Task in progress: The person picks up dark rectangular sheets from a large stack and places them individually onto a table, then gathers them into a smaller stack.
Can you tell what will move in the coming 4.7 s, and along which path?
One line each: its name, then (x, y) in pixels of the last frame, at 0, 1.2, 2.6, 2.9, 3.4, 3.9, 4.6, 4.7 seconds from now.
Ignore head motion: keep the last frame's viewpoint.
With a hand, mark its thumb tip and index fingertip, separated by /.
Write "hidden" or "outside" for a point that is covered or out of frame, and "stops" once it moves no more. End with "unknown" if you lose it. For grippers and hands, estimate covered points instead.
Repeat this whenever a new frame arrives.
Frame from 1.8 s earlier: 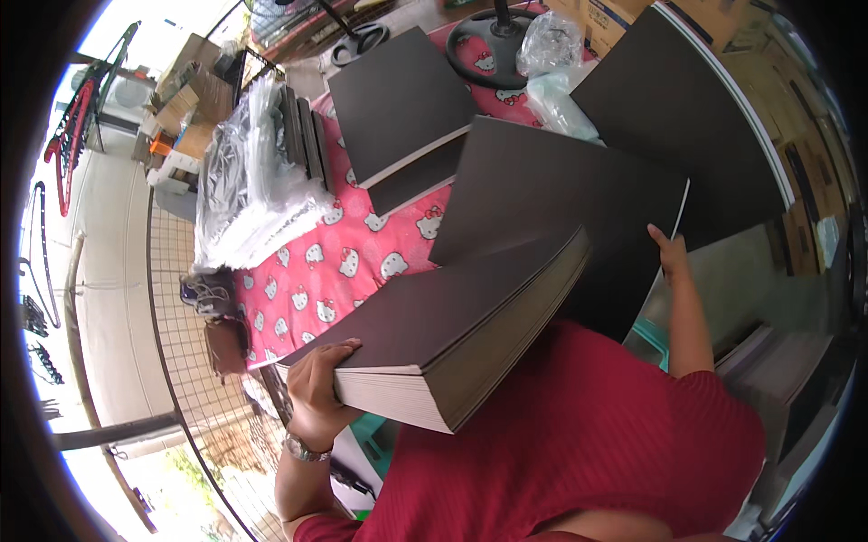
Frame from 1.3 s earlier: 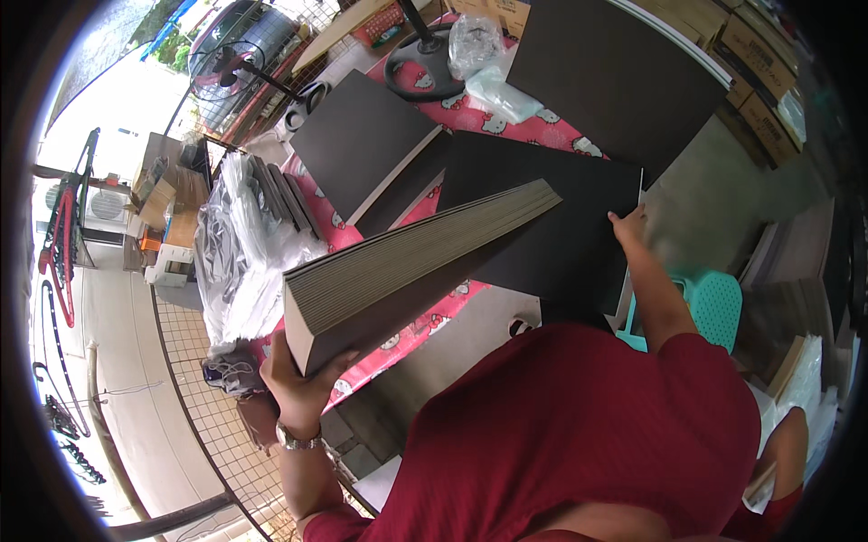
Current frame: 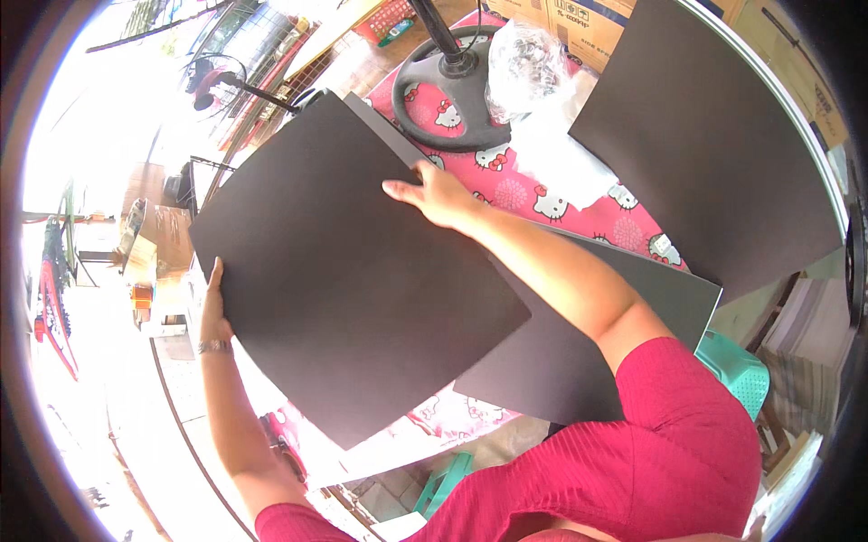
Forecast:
thick stack of black boards: (346, 271) (441, 199) stops
stack of black boards: (590, 339) (587, 335) (734, 193) (748, 181) (773, 240) (761, 292) (717, 310) (706, 301)
stack of black boards with pale edges: (712, 149) (712, 149) (744, 122) (751, 125) (752, 160) hidden hidden hidden
left hand: (218, 258)/(233, 260) (465, 321)/(454, 312) (586, 84)/(572, 70) (630, 32)/(598, 24) (470, 211)/(438, 191) (354, 400)/(361, 327) (364, 414)/(364, 387) (360, 427)/(356, 385)
right hand: (386, 189)/(415, 169) (706, 339)/(695, 338) (749, 290)/(760, 275) (777, 258)/(776, 250) (801, 273)/(802, 245) (822, 264)/(807, 189) (789, 268)/(777, 217) (797, 282)/(763, 195)

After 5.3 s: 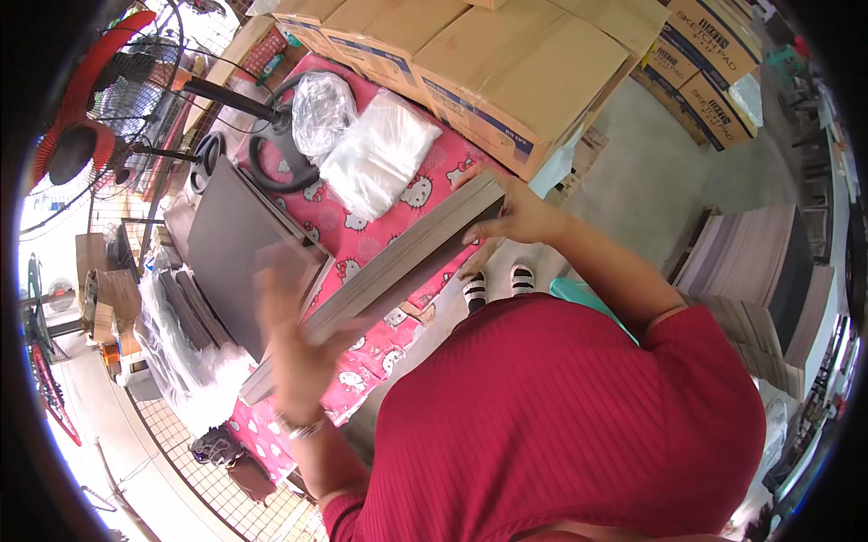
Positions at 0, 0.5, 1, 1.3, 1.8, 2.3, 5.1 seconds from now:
stack of black boards: (380, 280) (407, 267) (404, 267) (415, 265) (414, 261) (412, 263) (425, 260)
left hand: (324, 314)/(289, 269) (406, 297)/(421, 247) (392, 299)/(424, 256) (388, 300)/(433, 260) (387, 298)/(432, 258) (397, 294)/(427, 253) (415, 313)/(413, 246)
right hand: (471, 238)/(455, 186) (495, 237)/(480, 199) (514, 236)/(491, 212) (522, 231)/(507, 213) (521, 230)/(509, 215) (522, 237)/(517, 221) (523, 217)/(511, 187)

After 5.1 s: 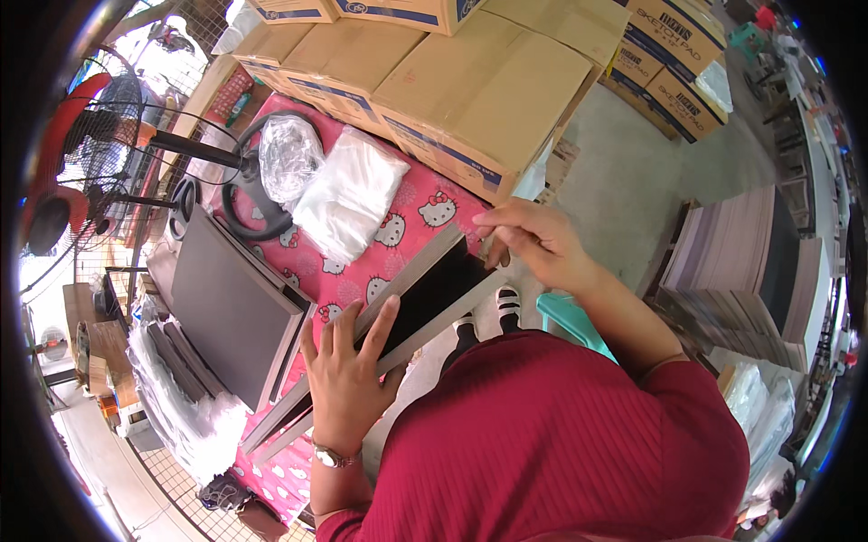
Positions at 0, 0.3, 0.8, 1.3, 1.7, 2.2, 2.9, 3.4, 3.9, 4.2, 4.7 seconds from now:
stack of black boards: (400, 312) (395, 308) (391, 310) (390, 315) (393, 316) (392, 315) (389, 314) (419, 288) (394, 278) (408, 286) (404, 285)
left hand: (397, 361)/(387, 299) (397, 359)/(395, 306) (398, 356)/(400, 305) (397, 358)/(403, 306) (401, 356)/(386, 295) (401, 356)/(384, 294) (397, 351)/(372, 285) (377, 336)/(344, 306) (321, 335)/(292, 310) (330, 347)/(287, 302) (319, 347)/(269, 297)
right hand: (495, 257)/(479, 229) (482, 244)/(460, 236) (486, 245)/(465, 239) (483, 253)/(471, 242) (489, 267)/(481, 255) (472, 247)/(456, 233) (477, 255)/(471, 248) (504, 240)/(494, 230) (743, 284)/(745, 283) (749, 299)/(755, 295) (752, 304)/(755, 296)

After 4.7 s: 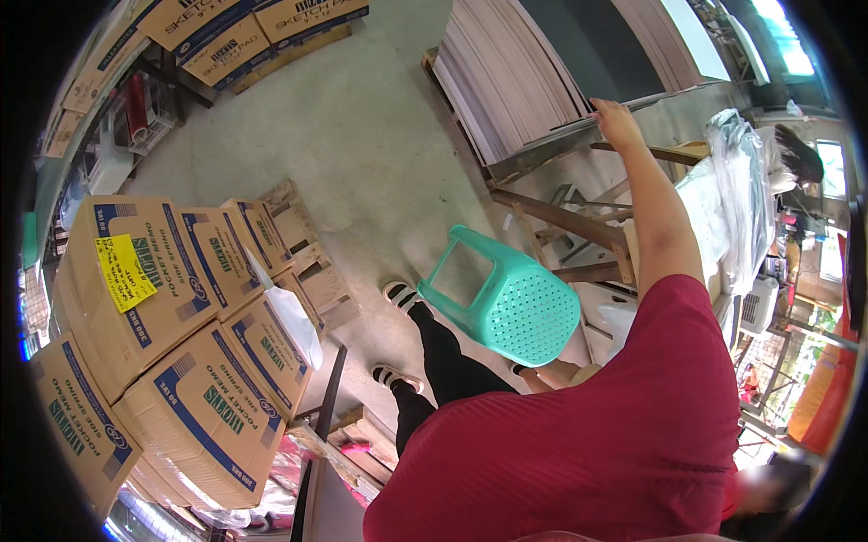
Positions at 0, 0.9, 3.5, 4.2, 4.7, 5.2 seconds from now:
stack of black boards: (325, 504) (327, 505) outside outside outside outside
thin batch of black boards: (593, 43) (595, 38) hidden outside outside outside

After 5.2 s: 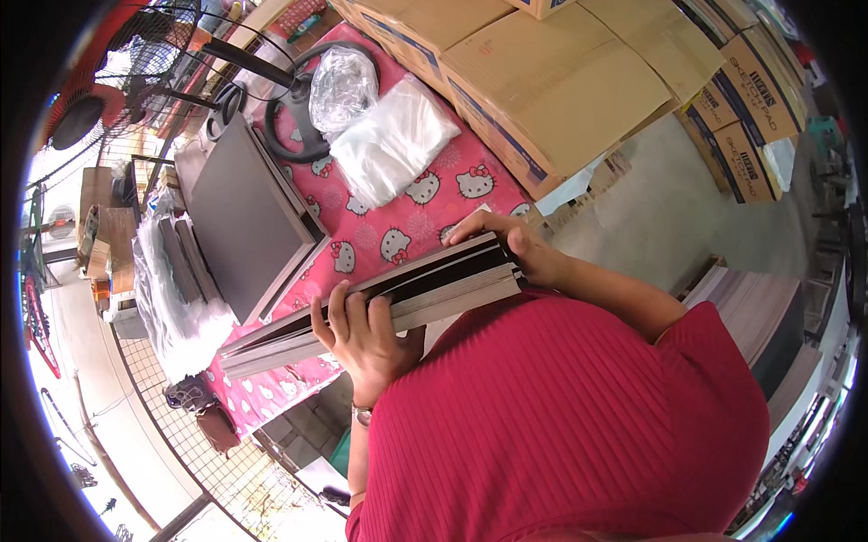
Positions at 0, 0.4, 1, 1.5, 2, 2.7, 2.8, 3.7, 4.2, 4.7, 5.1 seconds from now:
stack of black boards: (384, 305) (352, 317) (345, 313) (341, 255) (222, 239) (224, 214) (223, 215) (229, 216) (227, 212) stops
thin batch of black boards: (393, 275) (344, 296) hidden hidden hidden hidden hidden hidden hidden hidden hidden
left hand: (405, 311)/(386, 306) (412, 306)/(383, 298) (211, 370)/(231, 312) (264, 320)/(272, 309) (234, 325)/(244, 311) (238, 273)/(246, 272) (235, 274)/(244, 271) (229, 264)/(243, 260) (219, 267)/(237, 259) (334, 270)/(328, 263) (426, 272)/(424, 267)
right hand: (517, 233)/(457, 242) (494, 304)/(472, 231) (487, 270)/(486, 198) (481, 176)/(507, 146) (167, 176)/(179, 132) (235, 157)/(243, 138) (279, 194)/(290, 182) (438, 287)/(447, 259) (512, 311)/(526, 282) (571, 378)/(577, 378) (592, 376)/(589, 379)

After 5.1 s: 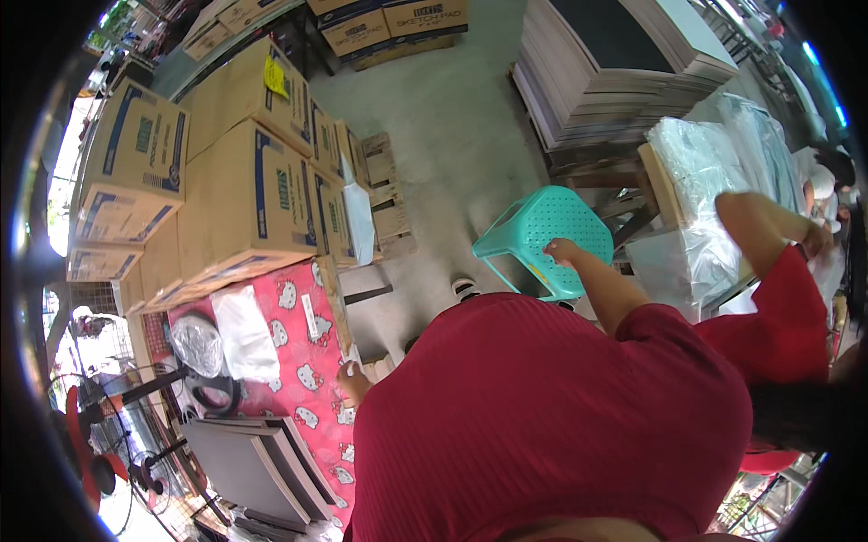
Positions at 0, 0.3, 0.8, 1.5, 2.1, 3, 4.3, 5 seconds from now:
batch of black boards: (613, 30) (613, 30) (613, 30) (613, 30) (594, 19) (574, 54) (345, 426) (341, 455)
left hand: (355, 365)/(352, 364) (363, 341)/(364, 338) (364, 264)/(366, 269) (473, 18)/(470, 32) outside (518, 12)/(525, 32) (467, 498)/(453, 476) (376, 504)/(388, 489)
right hand: (539, 250)/(546, 253) (534, 251)/(541, 251) (553, 150)/(551, 157) (631, 78)/(626, 94) (629, 76)/(620, 90) (661, 80)/(651, 96) (266, 347)/(275, 343) (313, 357)/(317, 340)

